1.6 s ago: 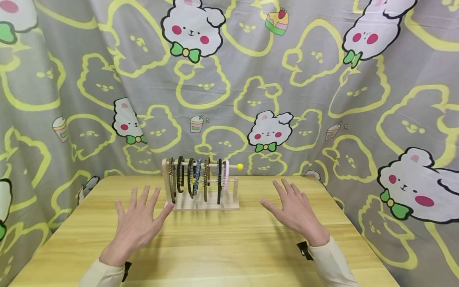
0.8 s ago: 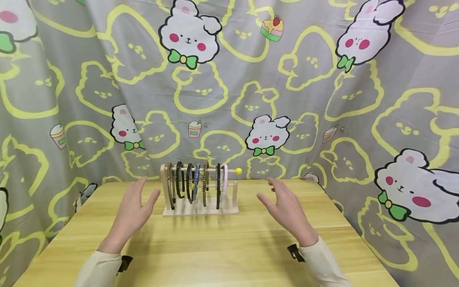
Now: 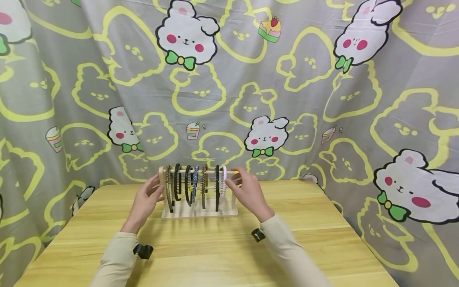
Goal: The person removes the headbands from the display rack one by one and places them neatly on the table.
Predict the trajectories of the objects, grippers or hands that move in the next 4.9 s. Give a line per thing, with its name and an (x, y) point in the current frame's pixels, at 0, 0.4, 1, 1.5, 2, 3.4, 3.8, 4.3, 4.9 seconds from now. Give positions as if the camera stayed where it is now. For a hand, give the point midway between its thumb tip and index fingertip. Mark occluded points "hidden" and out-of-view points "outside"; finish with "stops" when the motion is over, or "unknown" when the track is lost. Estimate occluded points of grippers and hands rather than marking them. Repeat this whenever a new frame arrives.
pale pink headband: (224, 181) (224, 179) (223, 178) (229, 179) (235, 175) (261, 160) (256, 170) (250, 184) (248, 194)
right hand: (227, 176) (222, 178) (221, 178) (228, 175) (240, 168) (270, 169) (267, 180) (262, 196) (259, 203)

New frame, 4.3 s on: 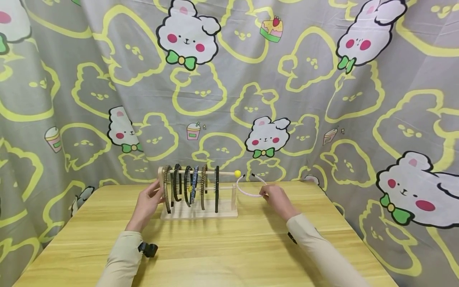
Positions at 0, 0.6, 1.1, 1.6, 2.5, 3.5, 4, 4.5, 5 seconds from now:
pale pink headband: (251, 186) (248, 195) stops
black toothed headband: (217, 189) (217, 189) (217, 189) (217, 189) (217, 189) (218, 186) (218, 179) (226, 166) (262, 152)
right hand: (263, 198) (260, 205) (261, 205) (260, 206) (250, 169) (216, 177) (226, 170) (245, 160) (279, 161)

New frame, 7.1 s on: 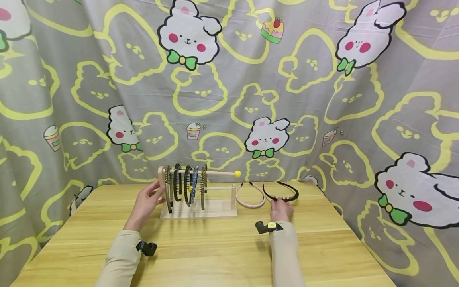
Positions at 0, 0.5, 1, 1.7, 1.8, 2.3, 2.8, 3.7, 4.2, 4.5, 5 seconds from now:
brown toothed headband: (203, 187) (203, 187) (203, 187) (203, 187) (203, 187) (204, 186) (205, 184) (219, 181) (254, 179) (279, 172) (307, 178)
right hand: (282, 199) (287, 202) (286, 198) (235, 164) (224, 164) (201, 174) (203, 176) (225, 190) (265, 192) (291, 187) (317, 191)

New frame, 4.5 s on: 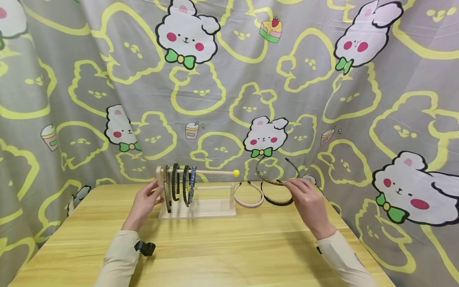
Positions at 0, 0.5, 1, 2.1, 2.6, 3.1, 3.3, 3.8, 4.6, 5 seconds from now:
brown toothed headband: (278, 171) (306, 177) (309, 186) (307, 191) stops
right hand: (289, 186) (315, 190) (319, 197) (310, 194) (282, 177) (251, 166) (230, 164) (194, 171) (190, 177) (192, 177)

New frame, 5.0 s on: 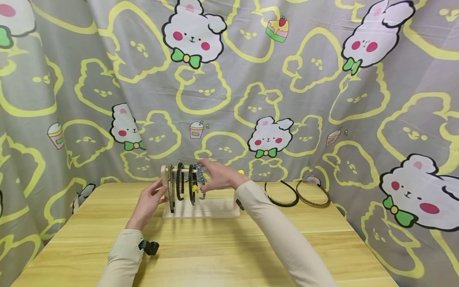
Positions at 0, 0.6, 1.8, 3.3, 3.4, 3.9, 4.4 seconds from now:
blue patterned headband: (201, 180) (199, 180) (210, 177) (247, 167) (251, 168) (265, 182) (267, 204)
right hand: (197, 176) (193, 177) (208, 176) (253, 167) (257, 168) (274, 182) (275, 203)

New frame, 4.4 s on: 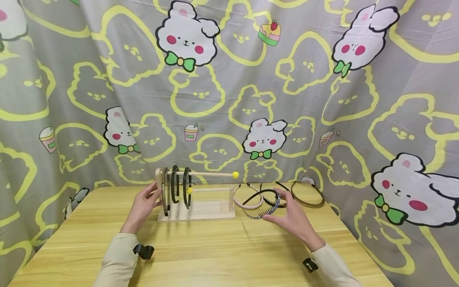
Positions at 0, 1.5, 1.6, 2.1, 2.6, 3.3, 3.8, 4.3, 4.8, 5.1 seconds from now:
blue patterned headband: (262, 204) (258, 229) (258, 229) (257, 230) stops
black comb headband: (187, 187) (187, 187) (187, 187) (187, 187) (187, 187) (187, 187) (187, 187) (187, 186) (191, 185) (198, 187)
right hand: (269, 203) (264, 235) (265, 236) (265, 240) (264, 234) (209, 182) (186, 170) (180, 176) (186, 180) (190, 182)

